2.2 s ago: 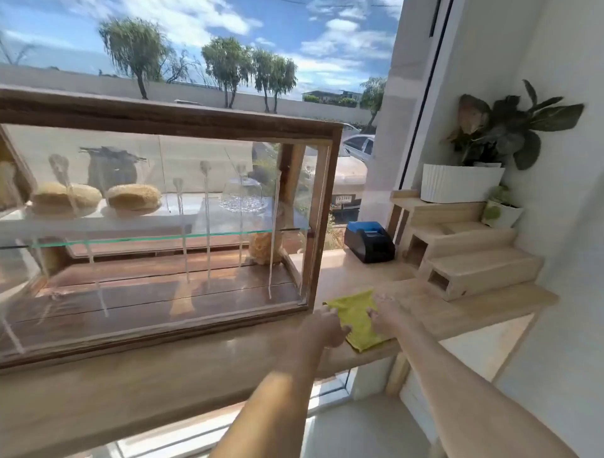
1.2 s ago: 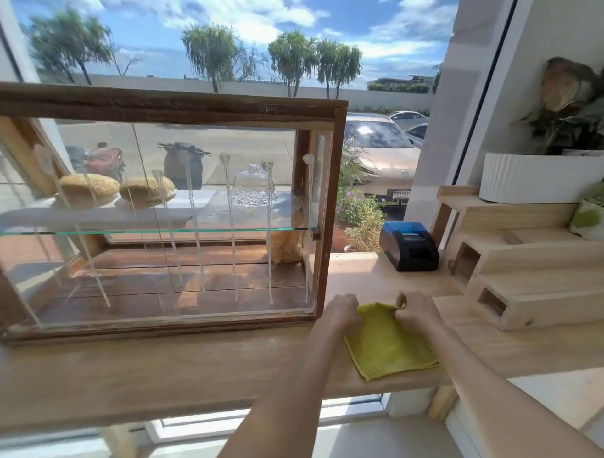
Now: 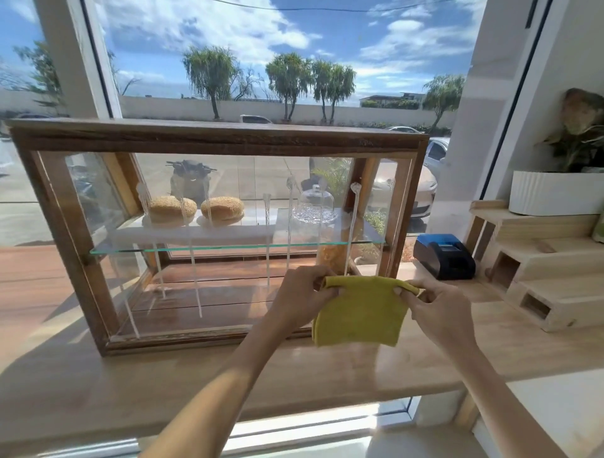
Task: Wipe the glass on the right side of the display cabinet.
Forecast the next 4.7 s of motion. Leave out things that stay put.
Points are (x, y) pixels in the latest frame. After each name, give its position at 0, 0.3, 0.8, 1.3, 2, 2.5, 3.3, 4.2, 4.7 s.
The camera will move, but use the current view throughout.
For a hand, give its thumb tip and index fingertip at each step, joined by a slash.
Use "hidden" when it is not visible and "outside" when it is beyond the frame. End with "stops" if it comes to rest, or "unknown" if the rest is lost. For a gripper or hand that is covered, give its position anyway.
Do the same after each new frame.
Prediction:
yellow cleaning cloth: (361, 310) (360, 263) (366, 204) (368, 204) (370, 203) (370, 207) (359, 271) (369, 276) (355, 195)
left hand: (341, 290)/(337, 290) (340, 239)/(338, 232) (349, 188)/(348, 181) (342, 166)/(333, 155) (345, 154)/(316, 128) (345, 154)/(317, 128) (342, 153)/(316, 129) (333, 161)/(306, 132) (309, 158)/(275, 129)
right hand: (397, 288)/(399, 284) (401, 238)/(404, 232) (392, 194)/(407, 176) (380, 203)/(398, 178) (363, 189)/(394, 170) (349, 209)/(352, 177) (349, 275)/(333, 256) (353, 281)/(343, 261) (347, 196)/(327, 170)

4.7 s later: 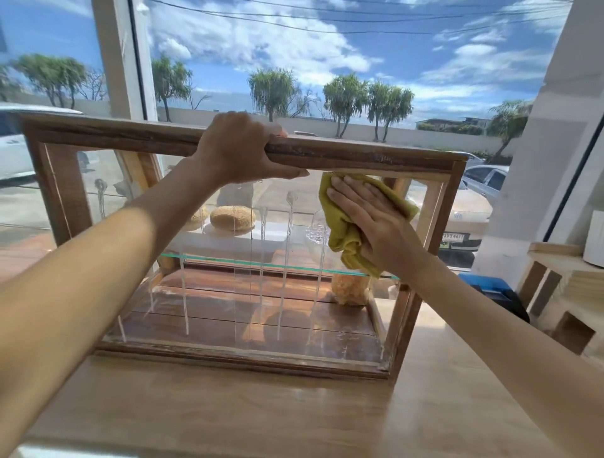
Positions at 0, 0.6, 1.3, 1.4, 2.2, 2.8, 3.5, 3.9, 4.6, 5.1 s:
yellow cleaning cloth: (362, 219) (327, 295) (325, 353) (332, 343) (314, 217) (279, 256) (282, 349) (280, 304) (262, 296) (263, 355)
left hand: (309, 171)/(281, 137) (310, 170)/(289, 135) (310, 168)/(285, 139) (309, 168)/(282, 139) (270, 162)/(248, 137) (269, 164)/(246, 140) (268, 164)/(248, 139) (274, 168)/(250, 134) (277, 165)/(249, 141) (274, 165)/(248, 139)
right hand: (358, 219)/(334, 187) (320, 292)/(299, 274) (322, 358)/(300, 342) (324, 347)/(305, 332) (305, 213)/(284, 188) (272, 255)/(249, 233) (279, 352)/(256, 338) (272, 307)/(253, 290) (254, 294)/(238, 274) (262, 361)/(239, 347)

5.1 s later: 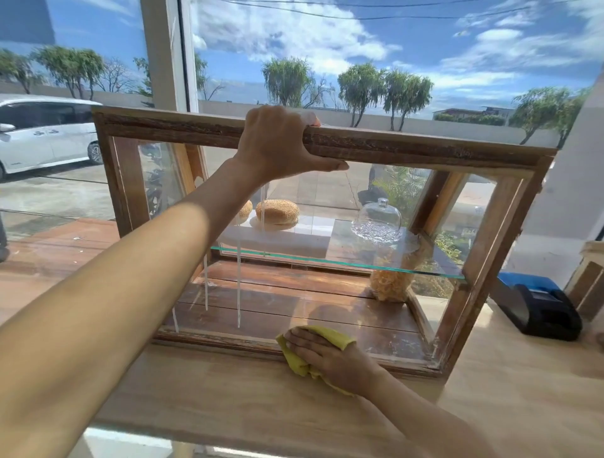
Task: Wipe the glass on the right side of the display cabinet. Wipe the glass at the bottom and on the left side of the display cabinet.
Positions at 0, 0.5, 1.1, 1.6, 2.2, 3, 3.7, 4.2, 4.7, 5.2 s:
yellow cleaning cloth: (314, 350) (424, 258) (412, 307) (401, 367) (454, 256) (440, 383) (351, 308) (312, 348) (340, 343) (415, 356)
left hand: (350, 160)/(313, 132) (393, 170)/(355, 137) (397, 165)/(362, 136) (400, 167)/(360, 138) (400, 167)/(365, 133) (401, 170)/(361, 135) (400, 169)/(353, 146) (398, 167)/(351, 146) (394, 165)/(355, 138) (397, 166)/(356, 138)
right hand: (314, 357)/(290, 342) (404, 263)/(404, 231) (399, 308)/(387, 283) (395, 375)/(373, 357) (438, 251)/(461, 216) (426, 373)/(438, 335) (340, 304)/(337, 278) (311, 348)/(290, 332) (346, 351)/(323, 348) (428, 364)/(391, 355)

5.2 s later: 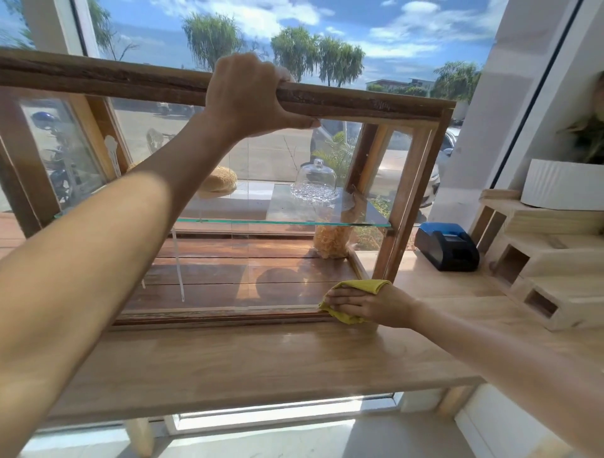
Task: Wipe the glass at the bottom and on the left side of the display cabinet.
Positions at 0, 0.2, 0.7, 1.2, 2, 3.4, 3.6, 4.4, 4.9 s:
yellow cleaning cloth: (354, 299) (372, 301) (392, 311) (400, 269) (372, 336) (378, 300) (384, 324) (268, 310) (289, 317)
left hand: (323, 118)/(284, 91) (324, 119)/(284, 90) (327, 124)/(285, 87) (331, 124)/(287, 90) (328, 123)/(290, 80) (327, 122)/(286, 84) (329, 121)/(288, 83) (325, 119)/(288, 86) (324, 118)/(289, 77)
right hand: (365, 304)/(334, 302) (388, 310)/(352, 302) (394, 327)/(372, 306) (386, 261)/(388, 234) (356, 346)/(368, 319) (361, 305)/(365, 277) (370, 341)/(365, 305) (254, 317)/(241, 301) (281, 325)/(263, 316)

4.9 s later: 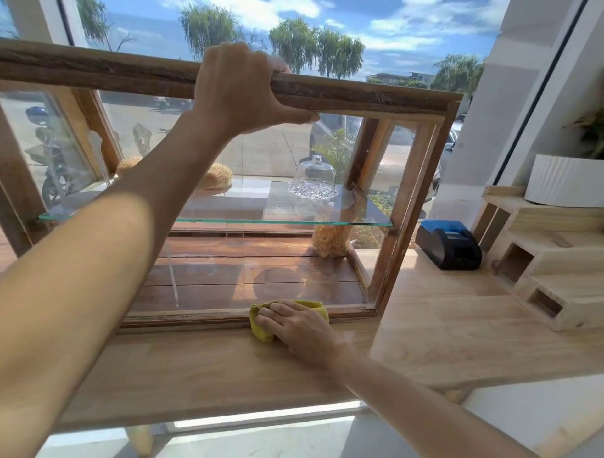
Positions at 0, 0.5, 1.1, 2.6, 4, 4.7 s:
yellow cleaning cloth: (286, 320) (367, 320) (403, 324) (374, 312) (269, 173) (188, 152)
left hand: (321, 113)/(285, 69) (323, 115)/(282, 75) (322, 113)/(280, 76) (324, 113)/(282, 82) (173, 99)/(158, 55) (59, 84)/(53, 48)
right hand: (278, 328)/(259, 318) (356, 341)/(338, 315) (385, 335)/(371, 315) (369, 323)/(373, 287) (265, 170)/(277, 135) (210, 162)/(181, 115)

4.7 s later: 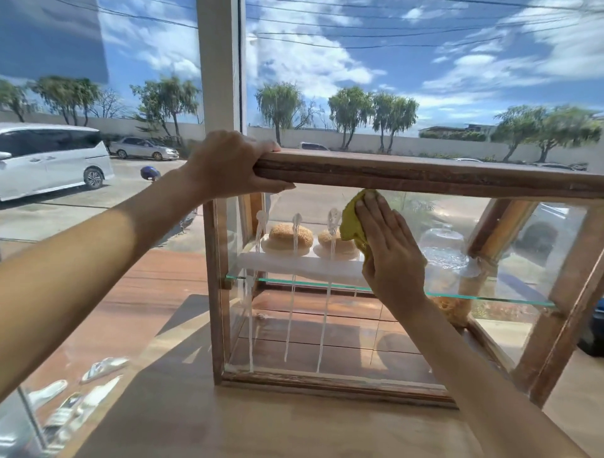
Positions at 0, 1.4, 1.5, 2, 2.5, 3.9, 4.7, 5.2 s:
yellow cleaning cloth: (364, 229) (328, 373) (328, 371) (338, 288) (332, 374) (283, 223) (268, 340) (267, 365)
left hand: (293, 182)/(275, 153) (294, 182)/(276, 153) (294, 181)/(277, 151) (295, 185)/(275, 153) (295, 183)/(277, 151) (262, 179)/(256, 152) stops
right hand: (379, 238)/(368, 200) (322, 375)/(302, 364) (323, 369)/(301, 357) (342, 287)/(322, 274) (325, 380)/(306, 363) (286, 232)/(257, 208) (267, 342)/(242, 331) (263, 368)/(240, 355)

